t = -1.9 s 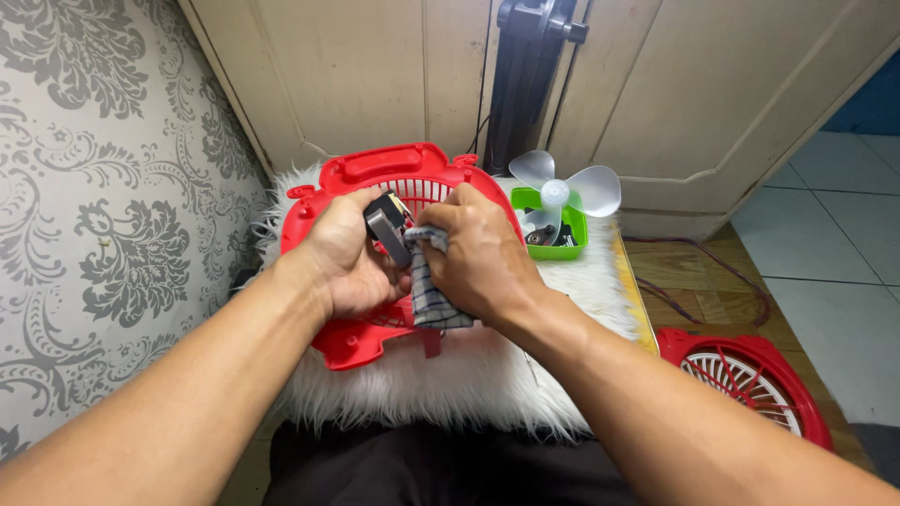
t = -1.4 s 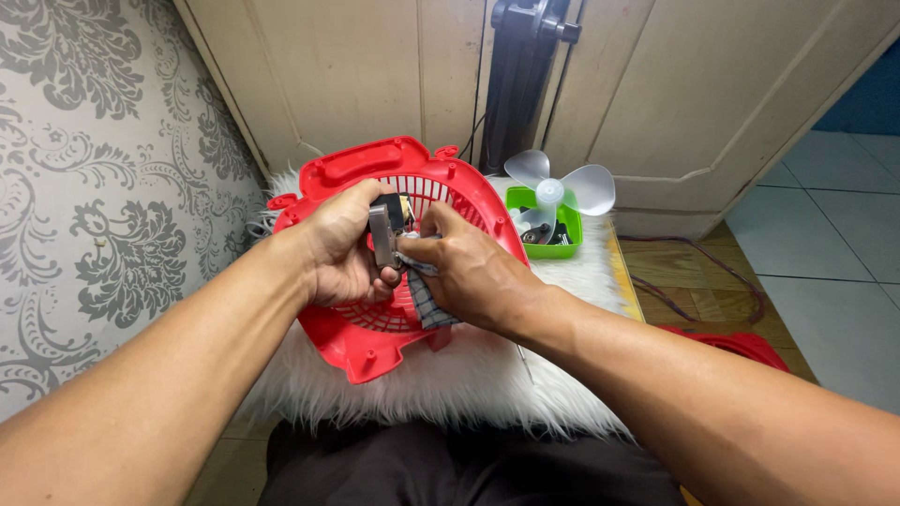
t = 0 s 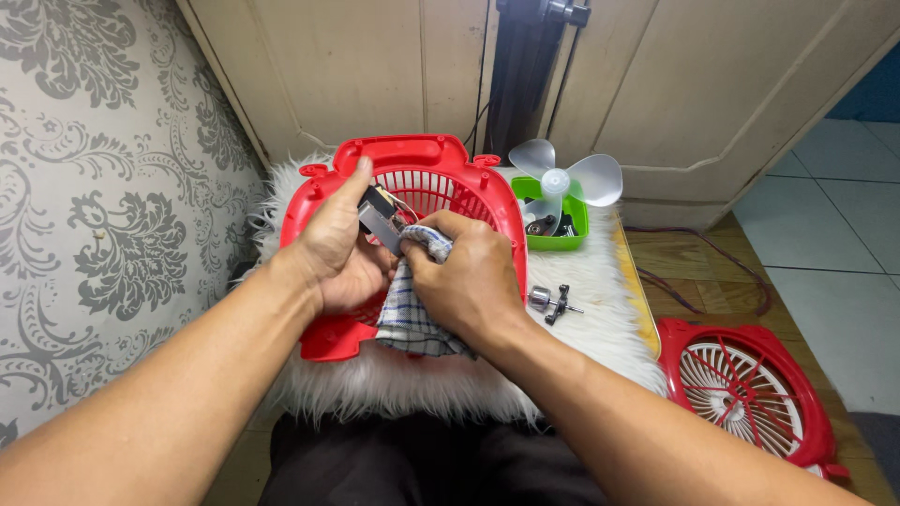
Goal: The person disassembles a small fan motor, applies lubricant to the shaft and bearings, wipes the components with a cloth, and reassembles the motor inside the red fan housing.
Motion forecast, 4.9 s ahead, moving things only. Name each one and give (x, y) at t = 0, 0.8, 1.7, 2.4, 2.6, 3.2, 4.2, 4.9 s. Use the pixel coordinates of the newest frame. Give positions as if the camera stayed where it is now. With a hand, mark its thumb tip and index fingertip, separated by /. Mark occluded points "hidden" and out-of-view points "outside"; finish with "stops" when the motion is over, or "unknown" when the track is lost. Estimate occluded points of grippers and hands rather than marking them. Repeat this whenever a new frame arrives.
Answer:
metal fan motor stator with yellow coil: (382, 219) (397, 214) (381, 224) (402, 223) (407, 235) (413, 227) (412, 220) (406, 223)
blue and white checked cloth: (415, 302) (450, 298) (419, 293) (462, 268) (468, 272) (477, 269) (482, 257) (463, 245)
left hand: (365, 153)/(397, 202) (370, 157)/(409, 224) (362, 167)/(399, 182) (404, 223)/(422, 204) (418, 246)/(426, 220) (432, 267)/(410, 171) (417, 263)/(405, 155) (432, 262)/(401, 169)
right hand: (407, 243)/(414, 232) (433, 243)/(437, 246) (423, 232)/(428, 224) (441, 213)/(433, 210) (443, 219)/(431, 217) (446, 223)/(438, 224) (452, 219)/(452, 217) (454, 202)/(456, 195)

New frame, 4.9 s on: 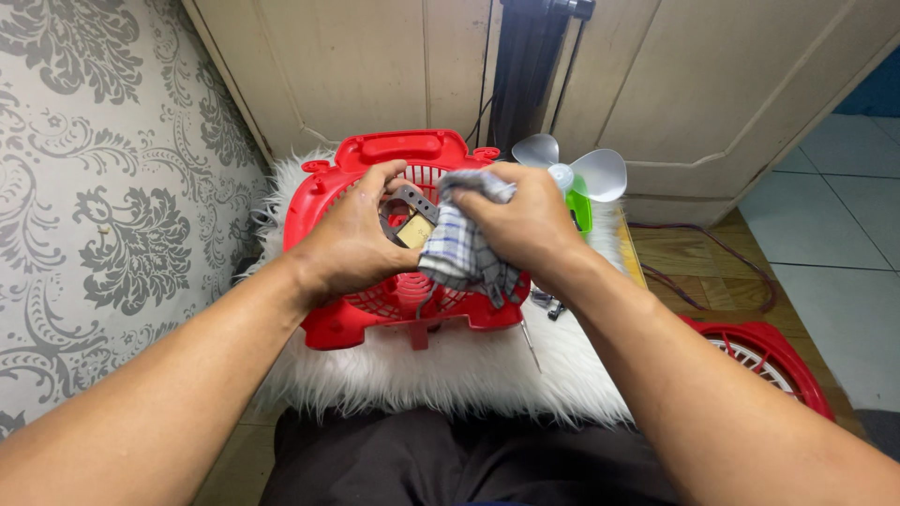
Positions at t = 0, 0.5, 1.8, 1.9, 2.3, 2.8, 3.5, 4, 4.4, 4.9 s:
blue and white checked cloth: (467, 242) (464, 274) (468, 280) (468, 282) (469, 283) (480, 281) (492, 266) (470, 285) (483, 275) (453, 295)
left hand: (436, 259)/(405, 166) (426, 261)/(396, 171) (429, 267)/(407, 184) (427, 267)/(408, 182) (426, 262)/(408, 168) (429, 270)/(413, 182) (418, 267)/(384, 209) (431, 270)/(406, 175) (408, 243)/(396, 205) (412, 253)/(394, 198)
right hand: (458, 198)/(460, 191) (455, 230)/(438, 208) (448, 240)/(448, 227) (444, 239)/(445, 225) (445, 241)/(449, 219) (454, 242)/(457, 224) (446, 223)/(444, 240) (422, 243)/(427, 259) (458, 237)/(466, 223) (450, 253)/(431, 233)

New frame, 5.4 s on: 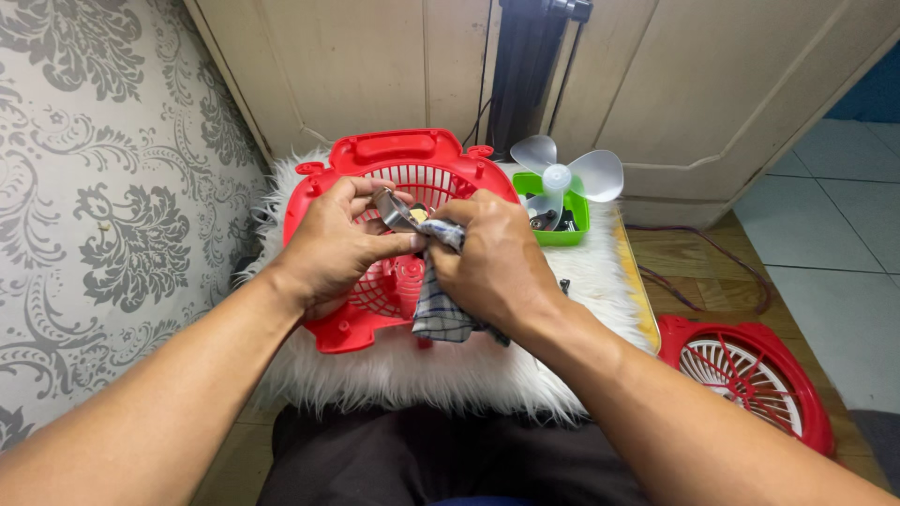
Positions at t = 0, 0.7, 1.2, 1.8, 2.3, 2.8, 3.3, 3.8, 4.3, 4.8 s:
metal fan motor stator with yellow coil: (399, 218) (406, 222) (410, 223) (413, 225) (426, 235) (428, 223) (434, 245) (424, 252) (425, 252) (412, 228)
blue and white checked cloth: (444, 292) (461, 248) (476, 258) (459, 223) (477, 235) (471, 242) (519, 253) (461, 253) (462, 259) (468, 282)
left hand: (412, 237)/(393, 187) (416, 245)/(396, 190) (424, 261)/(412, 194) (436, 264)/(417, 193) (429, 259)/(429, 202) (430, 247)/(436, 189) (436, 283)/(448, 213) (429, 269)/(431, 216) (432, 269)/(428, 213) (410, 227)/(407, 189)
right hand: (437, 240)/(437, 223) (449, 201)/(440, 180) (433, 229)/(418, 223) (427, 191)/(418, 198) (456, 224)/(433, 204) (436, 209)/(449, 193) (465, 240)/(470, 235) (465, 230)/(427, 207) (467, 234)/(429, 211) (448, 236)/(436, 223)

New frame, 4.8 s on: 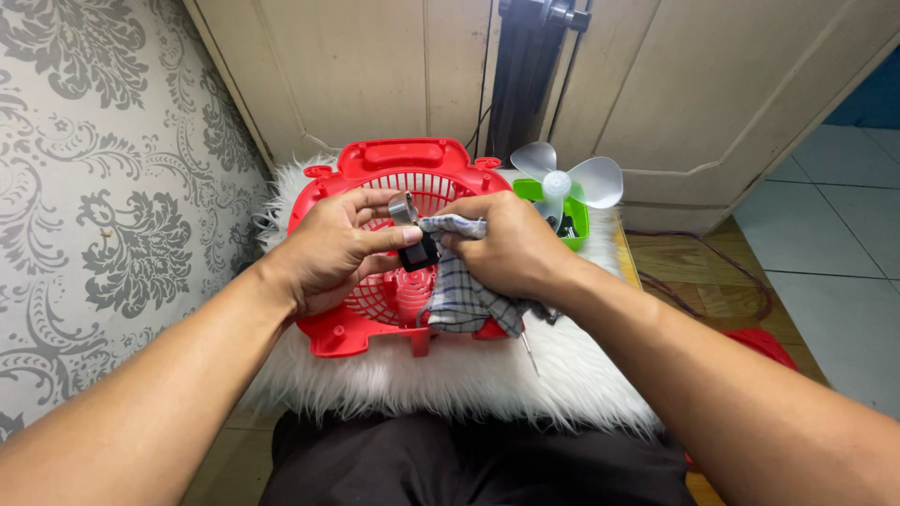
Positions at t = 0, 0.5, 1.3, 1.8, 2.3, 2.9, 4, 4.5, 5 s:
metal fan motor stator with yellow coil: (412, 233) (397, 233) (392, 242) (370, 239) (375, 240) (373, 244) (381, 248) stops
blue and white checked cloth: (467, 285) (460, 277) (567, 228) (583, 277) stops
clear-handled tester screwdriver: (527, 349) (527, 349) (527, 349) (524, 354) (522, 359) (599, 290) (466, 205) (464, 202) (470, 207)
left hand: (410, 233)/(407, 195) (397, 190)/(399, 209) (390, 209)/(405, 223) (363, 204)/(387, 224) (361, 206)/(400, 226) (355, 215)/(398, 232) (370, 216)/(404, 228) stops
right hand: (448, 242)/(436, 228) (455, 228)/(453, 211) (581, 178)/(585, 173) (528, 301)/(533, 295) (494, 322)/(533, 321) (589, 308)/(599, 310) (424, 210)/(416, 219) (423, 206)/(423, 213) (431, 212)/(425, 217)

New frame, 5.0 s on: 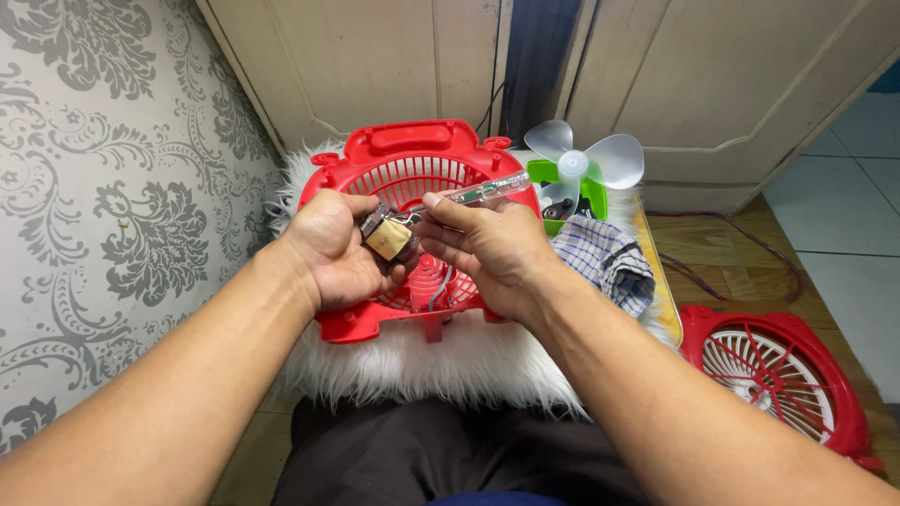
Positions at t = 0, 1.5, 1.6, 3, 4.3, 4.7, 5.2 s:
clear-handled tester screwdriver: (474, 194) (480, 199) (480, 200) (494, 204) (500, 198) (496, 207) (500, 183)
left hand: (378, 198)/(412, 219) (381, 195)/(416, 217) (381, 194)/(417, 216) (404, 188)/(398, 184) (404, 206)/(405, 192) (406, 199)/(406, 196) (383, 198)/(406, 208)
right hand: (436, 198)/(430, 202) (442, 200)/(437, 206) (442, 202)/(435, 205) (451, 206)/(455, 201) (465, 204)/(462, 206) (465, 206)/(455, 213) (461, 188)/(461, 184)

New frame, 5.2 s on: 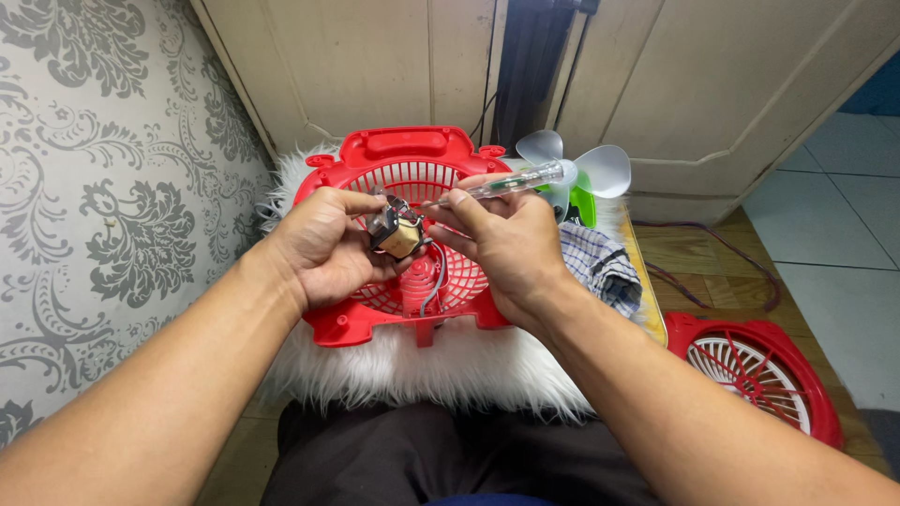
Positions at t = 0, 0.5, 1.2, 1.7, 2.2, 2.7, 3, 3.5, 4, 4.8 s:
metal fan motor stator with yellow coil: (397, 229) (391, 233) (392, 227) (388, 211) (408, 226) (409, 238) (421, 263) (419, 277) stops
clear-handled tester screwdriver: (496, 187) (473, 186) (500, 192) (487, 188) (488, 195) (525, 195) (513, 217) (507, 220) (524, 232) (511, 152)
left hand: (380, 200)/(402, 210) (386, 217)/(400, 219) (387, 213)/(396, 202) (414, 236)/(386, 179) (429, 239)/(386, 248) (429, 256)/(370, 240) (443, 277)/(407, 283) (430, 285)/(383, 266) (325, 224)/(297, 203) (354, 238)/(321, 178)
right hand: (458, 191)/(457, 188) (432, 196)/(431, 193) (466, 200)/(462, 205) (455, 212)/(458, 223) (463, 225)/(459, 231) (510, 213)/(536, 200) (500, 242)/(529, 223) (505, 239)/(523, 228) (519, 257)/(530, 244) (482, 175)/(488, 164)

